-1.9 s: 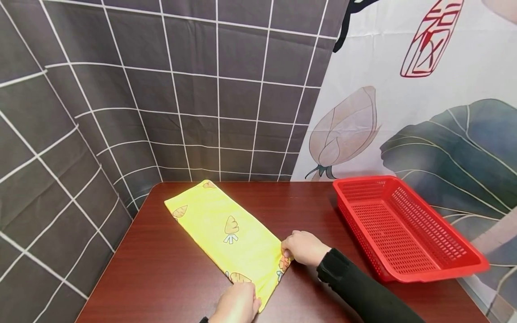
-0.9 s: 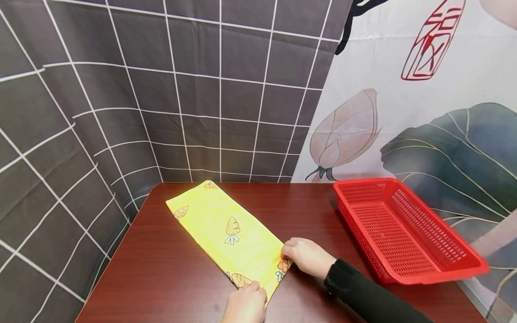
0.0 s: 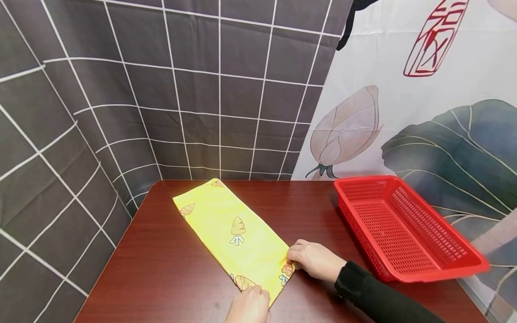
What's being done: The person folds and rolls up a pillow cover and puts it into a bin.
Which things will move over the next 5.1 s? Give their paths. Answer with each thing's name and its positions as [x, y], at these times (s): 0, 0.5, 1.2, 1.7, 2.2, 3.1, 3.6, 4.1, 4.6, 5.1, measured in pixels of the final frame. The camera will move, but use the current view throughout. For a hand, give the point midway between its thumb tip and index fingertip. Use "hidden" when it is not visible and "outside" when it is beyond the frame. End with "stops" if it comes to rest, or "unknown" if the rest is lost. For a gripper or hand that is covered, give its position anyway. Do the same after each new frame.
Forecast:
yellow carrot-print pillow cover: [234, 236] [239, 235] [237, 239] [237, 239] [237, 238] [237, 236] [237, 236] [242, 236] [250, 237] [251, 236]

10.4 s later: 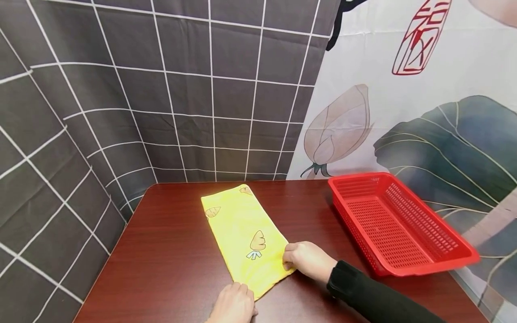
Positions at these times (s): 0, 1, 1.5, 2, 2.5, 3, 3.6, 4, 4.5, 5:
yellow carrot-print pillow cover: [246, 240] [251, 241] [250, 242] [250, 243] [263, 246] [264, 244] stops
left hand: [253, 306] [246, 299] [244, 301] [241, 290] [240, 288] [248, 295] [246, 292] [246, 286] [243, 276] [243, 276]
right hand: [290, 268] [290, 279] [288, 281] [289, 282] [296, 292] [292, 287] [295, 291] [295, 291] [295, 291] [299, 288]

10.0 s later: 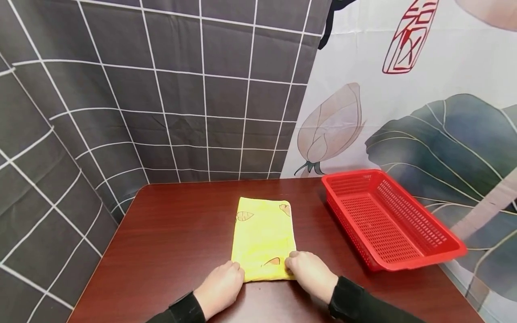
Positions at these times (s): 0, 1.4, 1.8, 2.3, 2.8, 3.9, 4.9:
left hand: [242, 282] [240, 277] [242, 271] [240, 265] [240, 264] [246, 265] [242, 267]

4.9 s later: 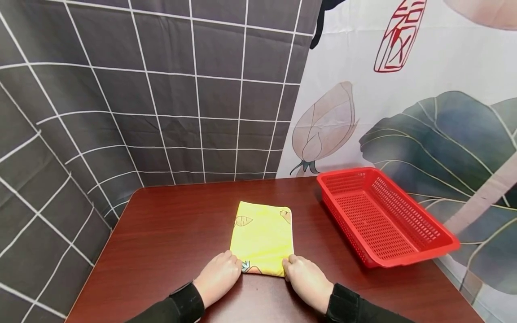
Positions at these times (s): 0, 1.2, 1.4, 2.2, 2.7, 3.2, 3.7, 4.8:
yellow carrot-print pillow cover: [263, 239] [237, 250] [237, 249] [239, 250] stops
left hand: [239, 269] [222, 291] [220, 283] [215, 274] [214, 277] [218, 274] [223, 281] [223, 283]
right hand: [291, 274] [274, 279] [273, 280] [272, 279] [273, 276] [274, 274] [275, 273] [276, 279]

